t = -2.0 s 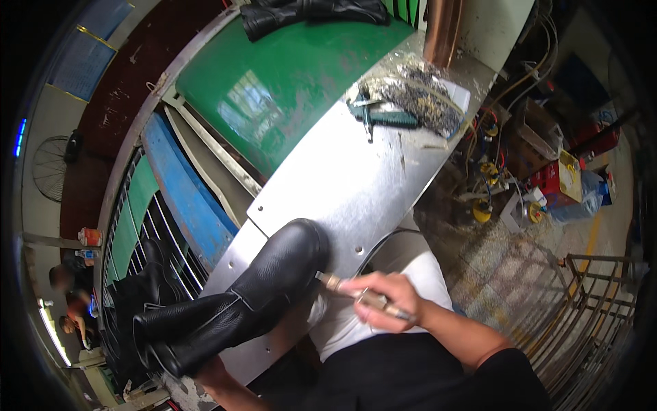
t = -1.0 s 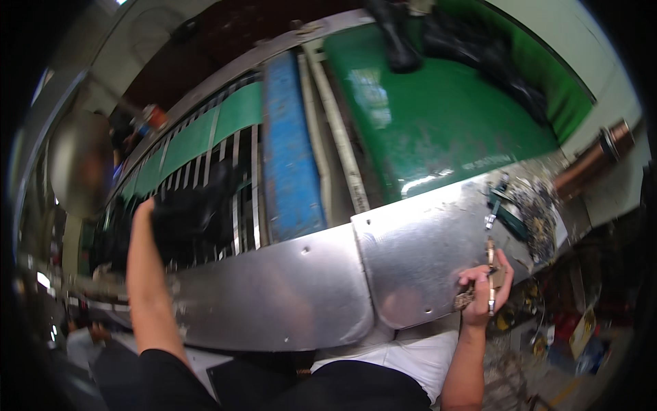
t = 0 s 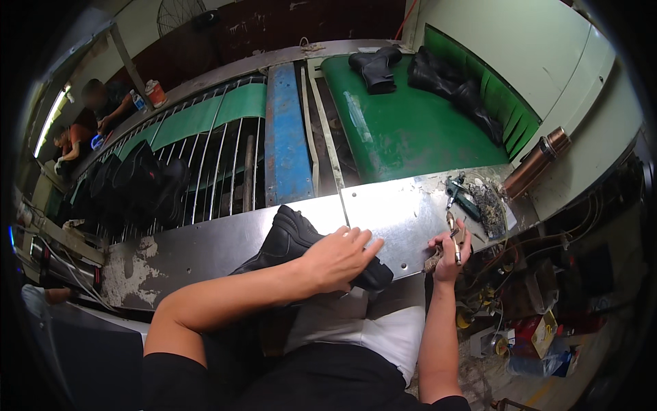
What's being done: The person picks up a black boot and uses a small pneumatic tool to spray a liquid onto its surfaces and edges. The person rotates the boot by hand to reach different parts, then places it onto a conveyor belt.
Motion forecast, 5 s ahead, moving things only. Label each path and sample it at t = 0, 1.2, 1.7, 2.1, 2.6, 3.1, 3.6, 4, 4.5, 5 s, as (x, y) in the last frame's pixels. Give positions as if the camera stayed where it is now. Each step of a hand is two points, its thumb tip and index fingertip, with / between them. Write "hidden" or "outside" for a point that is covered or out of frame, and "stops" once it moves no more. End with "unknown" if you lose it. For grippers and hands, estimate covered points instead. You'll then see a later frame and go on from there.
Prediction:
brass pneumatic spray gun: (455, 240) (295, 200) (316, 229) (321, 258) (319, 248) (312, 266) (328, 285) (349, 294) (415, 305) (411, 292)
black leather boot: (303, 250) (247, 224) (247, 222) (250, 233) (234, 263) (228, 237) (250, 226) (259, 224) (297, 216) (302, 219)
left hand: (347, 287)/(369, 246) (241, 171)/(243, 140) (227, 155)/(242, 135) (215, 154)/(231, 141) (179, 220)/(193, 219) (225, 316)/(245, 316) (255, 311)/(278, 312) (274, 308)/(303, 313) (338, 270)/(384, 291) (372, 245)/(408, 261)
right hand: (447, 238)/(455, 221) (282, 211)/(272, 172) (303, 237)/(300, 207) (311, 264)/(307, 239) (312, 250)/(307, 233) (299, 268)/(298, 247) (317, 288)/(312, 267) (337, 298)/(332, 278) (401, 307)/(402, 286) (396, 291)/(411, 268)

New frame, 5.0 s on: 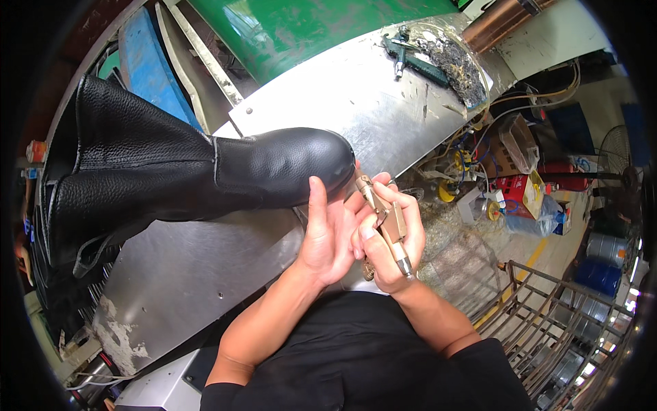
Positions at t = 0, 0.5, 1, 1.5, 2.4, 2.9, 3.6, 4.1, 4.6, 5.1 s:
brass pneumatic spray gun: (389, 226) (394, 189) (381, 156) (370, 185) (418, 124) (430, 119) (429, 118) (431, 113) (433, 118) (246, 217)
black leather boot: (200, 180) (187, 183) (198, 216) (197, 220) outside outside stops
black leather boot: hidden hidden hidden hidden hidden (79, 221) (88, 246) (195, 290) (144, 352) (160, 266)
left hand: (305, 178)/(368, 170) (120, 253)/(115, 239) (151, 276)/(130, 261) (148, 276)/(123, 261) unknown
right hand: (367, 232)/(377, 188) (380, 193)/(373, 158) (376, 141)/(358, 121) (353, 187)/(349, 161) (404, 123)/(412, 99) (416, 111)/(422, 89) (416, 108)/(419, 82) (423, 111)/(426, 84) (418, 112)/(422, 86) (239, 231)/(184, 181)

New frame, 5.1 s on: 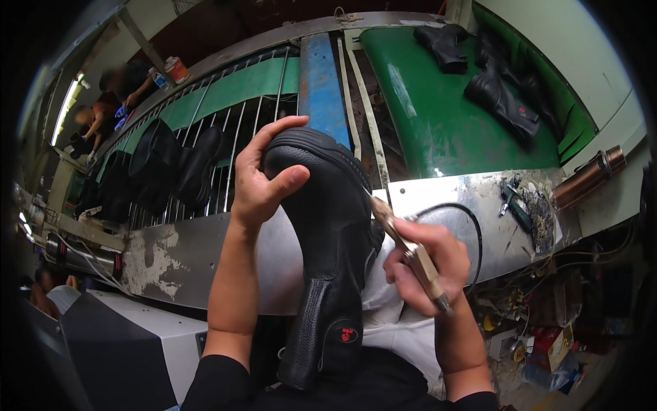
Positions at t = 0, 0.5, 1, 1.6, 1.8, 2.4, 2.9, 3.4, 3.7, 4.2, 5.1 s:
brass pneumatic spray gun: (413, 257) (392, 239) (392, 269) (362, 266) (366, 275) (386, 302) (433, 324) (427, 321) (440, 276) (411, 313) (484, 255)
black leather boot: (326, 252) (312, 242) (287, 252) (245, 214) (260, 226) (281, 219) (292, 238) (299, 268) (278, 274) (286, 285) (431, 68)
left hand: (306, 175)/(298, 122) (294, 133)/(301, 108) (261, 130)/(278, 122) (217, 267)/(233, 265) (266, 309)/(284, 313) (316, 311)/(341, 316) (373, 299)/(404, 316) (372, 324)/(384, 312) (218, 284)/(211, 256) (224, 303)/(229, 276) (237, 83)/(217, 65)
right hand: (395, 263)/(395, 219) (377, 243)/(379, 209) (380, 276)/(379, 248) (352, 268)/(353, 241) (352, 278)/(357, 249) (375, 307)/(373, 279) (420, 327)/(419, 301) (413, 321)/(425, 295) (426, 276)/(426, 251) (401, 312)/(411, 283) (477, 252)/(483, 232)

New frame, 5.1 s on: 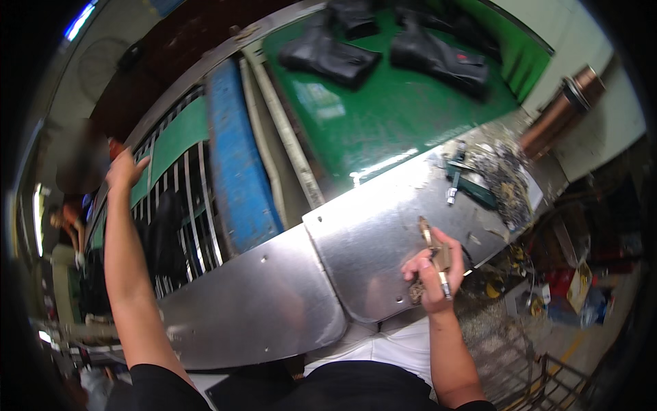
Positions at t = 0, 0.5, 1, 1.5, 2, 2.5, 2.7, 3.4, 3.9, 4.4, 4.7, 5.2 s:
brass pneumatic spray gun: (436, 259) (444, 255) (445, 249) (424, 259) (230, 321) (271, 299) (284, 312) (280, 287) (291, 324) (317, 342) (346, 348) (349, 340)
black leather boot: (154, 236) (184, 276) (267, 307) (227, 355) (206, 319) (210, 302) (211, 299) (195, 262) (204, 293) (206, 288) (211, 304) (211, 309)
left hand: (149, 160)/(127, 149) (197, 325)/(189, 318) (319, 287)/(303, 244) (179, 347)/(136, 270) (137, 284)/(137, 214) (126, 235)/(146, 187) (128, 231)/(147, 192) (174, 324)/(188, 317) (238, 370)/(265, 363) (254, 364)/(289, 356) (285, 354)/(331, 348) (304, 307)/(354, 302)
right hand: (425, 260)/(432, 230) (431, 256)/(441, 223) (431, 251)/(440, 219) (413, 264)/(417, 232) (237, 326)/(194, 299) (265, 304)/(247, 277) (282, 316)/(266, 292) (265, 295)/(263, 270) (279, 330)/(272, 304) (309, 349)/(298, 325) (334, 355)/(323, 329) (337, 344)/(338, 316)

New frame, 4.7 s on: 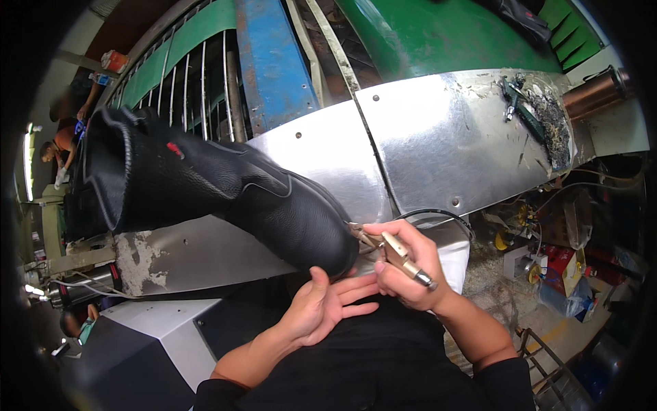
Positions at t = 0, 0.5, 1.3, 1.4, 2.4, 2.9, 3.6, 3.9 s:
brass pneumatic spray gun: (395, 256) (400, 246) (360, 245) (371, 240) (473, 129) hidden hidden hidden
black leather boot: (221, 190) (219, 199) (221, 198) (218, 186) (275, 49) hidden hidden hidden
black leather boot: (90, 178) (90, 178) (90, 178) (90, 178) (90, 178) (90, 178) (115, 154) (90, 209)
left hand: (314, 262)/(361, 263) (349, 197)/(401, 203) (157, 246)/(170, 208) (148, 236)/(164, 196) (305, 102)/(306, 103) (294, 94)/(299, 94) (116, 158)/(114, 171) (77, 226)/(84, 238)
right hand: (379, 266)/(368, 230) (383, 251)/(390, 213) (361, 247)/(353, 213) (366, 248)/(357, 213) (463, 128)/(463, 99) (344, 96)/(347, 78) (351, 95)/(345, 83) (349, 78)/(345, 64)

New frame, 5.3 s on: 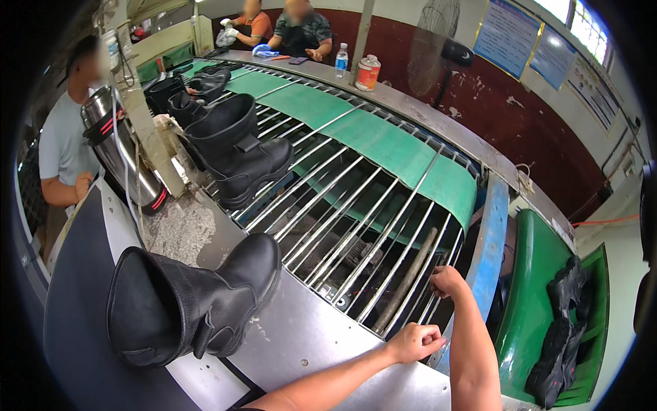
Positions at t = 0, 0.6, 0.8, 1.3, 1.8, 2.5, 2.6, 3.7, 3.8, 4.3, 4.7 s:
right hand: (431, 282)/(429, 274) (500, 253)/(496, 259) (502, 255)/(500, 255) (495, 261)/(492, 263) (495, 261)/(491, 267) (494, 259)/(491, 254) (494, 260)/(492, 253) (496, 259)/(494, 250) (495, 259)/(494, 249) (493, 260)/(490, 260) (487, 256)/(490, 252)

